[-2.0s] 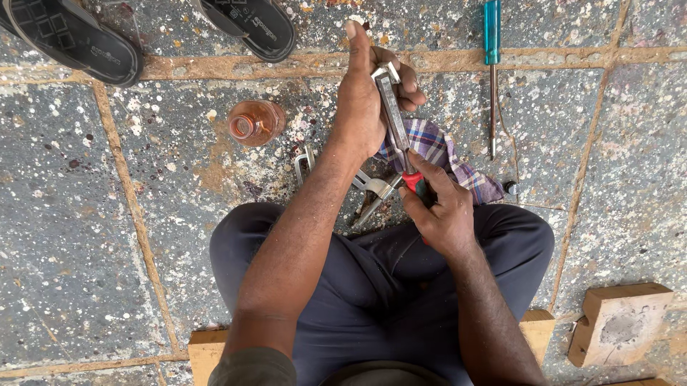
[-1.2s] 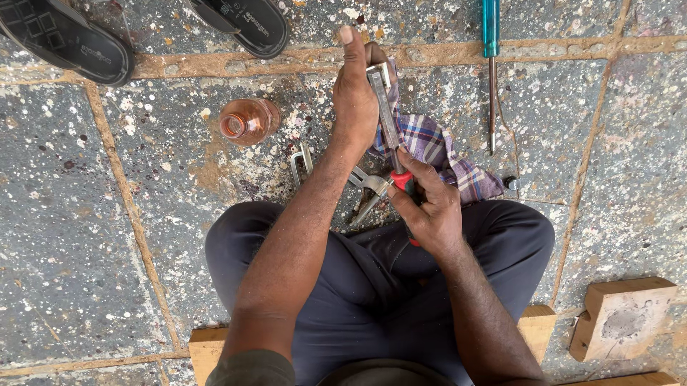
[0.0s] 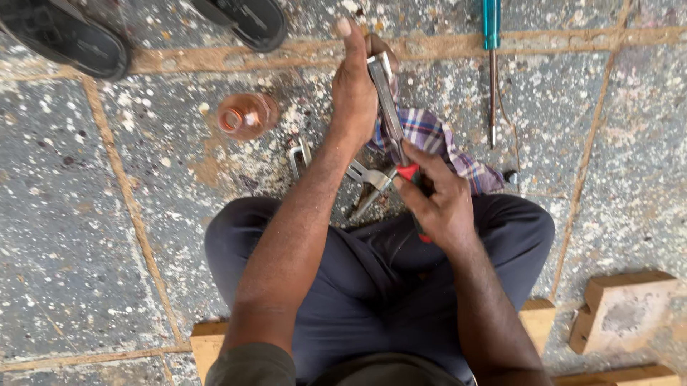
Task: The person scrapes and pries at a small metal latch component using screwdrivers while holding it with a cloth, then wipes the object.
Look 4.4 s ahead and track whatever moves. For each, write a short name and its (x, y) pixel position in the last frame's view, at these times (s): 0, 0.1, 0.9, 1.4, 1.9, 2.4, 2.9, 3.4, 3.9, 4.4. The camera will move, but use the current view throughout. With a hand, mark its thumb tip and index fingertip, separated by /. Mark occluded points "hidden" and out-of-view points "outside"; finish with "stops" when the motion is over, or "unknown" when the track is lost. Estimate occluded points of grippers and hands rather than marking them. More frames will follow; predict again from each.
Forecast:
metal file with red and green handle: (403, 159) (403, 164) (407, 166) (409, 167) (417, 170) (417, 158) (451, 145) (414, 129) (599, 116) (550, 103)
purple plaid cloth: (435, 142) (435, 142) (435, 142) (435, 142) (435, 142) (435, 142) (435, 142) (397, 154) (510, 153) (496, 144)
small silver latch bracket: (379, 64) (379, 67) (380, 70) (380, 71) (375, 64) (373, 60) (351, 48) (354, 76) (355, 96) hidden
left hand: (345, 41)/(389, 69) (344, 39)/(390, 69) (344, 41)/(391, 74) (349, 40)/(392, 72) (344, 28)/(386, 66) (355, 37)/(372, 62) (335, 27)/(353, 35) (360, 59)/(363, 66) (360, 110)/(359, 108) (397, 138)/(396, 132)
right hand: (400, 188)/(410, 151) (402, 188)/(412, 150) (404, 187)/(412, 149) (406, 188)/(416, 149) (417, 195)/(421, 157) (410, 183)/(423, 147) (441, 167)/(462, 135) (400, 154)/(415, 133) (572, 120)/(605, 107) (536, 106)/(546, 97)

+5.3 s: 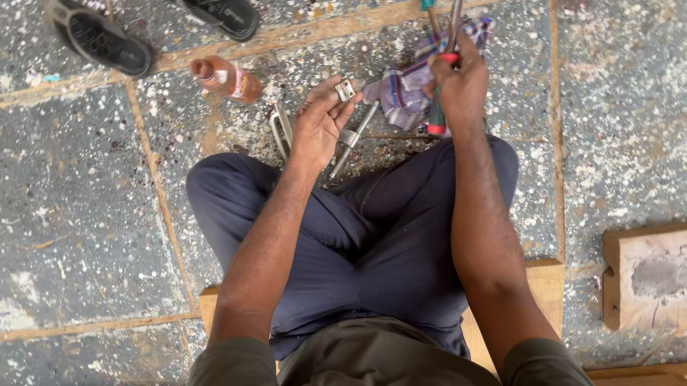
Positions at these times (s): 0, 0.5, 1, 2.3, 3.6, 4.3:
metal file with red and green handle: (451, 45) (370, 145) (385, 125) (362, 161) stops
small silver latch bracket: (345, 91) (322, 84) (329, 93) (350, 116) (354, 123) (355, 119)
left hand: (331, 97)/(338, 81) (310, 89)/(317, 77) (318, 98)/(321, 81) (350, 113)/(348, 116) (350, 123)/(353, 125) (352, 118)/(354, 120)
right hand: (436, 63)/(454, 31) (366, 163)/(369, 120) (375, 143)/(391, 104) (359, 180)/(363, 151) (363, 176)/(367, 152) (361, 172)/(365, 149)

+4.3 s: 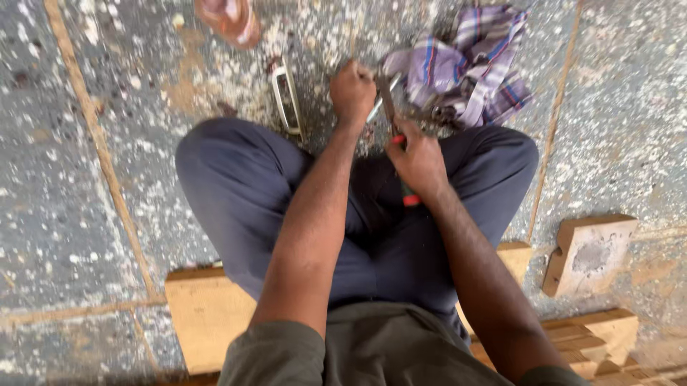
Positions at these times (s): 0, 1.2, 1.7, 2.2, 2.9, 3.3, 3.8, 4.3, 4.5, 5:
metal file with red and green handle: (395, 129) (398, 112) (400, 110) (403, 115) stops
small silver latch bracket: (367, 73) (372, 67) (380, 60) (378, 72) (380, 71) (382, 69) (380, 74) (379, 68) (379, 69) (381, 74)
left hand: (364, 72)/(365, 74) (374, 63)/(368, 62) (380, 67)/(378, 62) (383, 79)/(382, 59) (382, 74)/(378, 58) (380, 75)/(381, 56) (376, 82)/(377, 63) (380, 73)/(379, 53) stops
right hand: (391, 140)/(397, 114) (391, 133)/(400, 100) (395, 130)/(403, 101) (398, 135)/(406, 105) (394, 137)/(402, 110) (397, 133)/(405, 103) (394, 134)/(403, 106) (392, 126)/(402, 95) (394, 127)/(404, 102) (395, 135)/(400, 111)

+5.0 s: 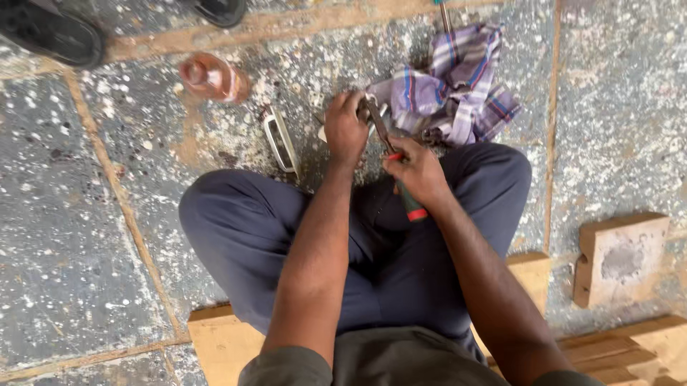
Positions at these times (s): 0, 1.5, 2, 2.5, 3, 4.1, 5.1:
metal file with red and green handle: (390, 146) (410, 129) (533, 60) (551, 68) (550, 177) stops
purple plaid cloth: (451, 90) (451, 90) (451, 90) (451, 90) (452, 95) (421, 128) (390, 114)
small silver latch bracket: (367, 105) (363, 79) (354, 76) (335, 82) (357, 76) (377, 80) (94, 93)
left hand: (366, 108)/(362, 91) (357, 84)/(347, 78) (352, 80)/(352, 76) (333, 84)/(329, 82) (353, 79)/(351, 74) (368, 84)/(373, 76) (105, 107)/(92, 92)
right hand: (385, 164)/(388, 140) (392, 140)/(403, 110) (500, 72)/(524, 42) (515, 61)/(518, 37) (498, 53)/(518, 46) (449, 98)/(452, 93) (399, 95)/(401, 57)

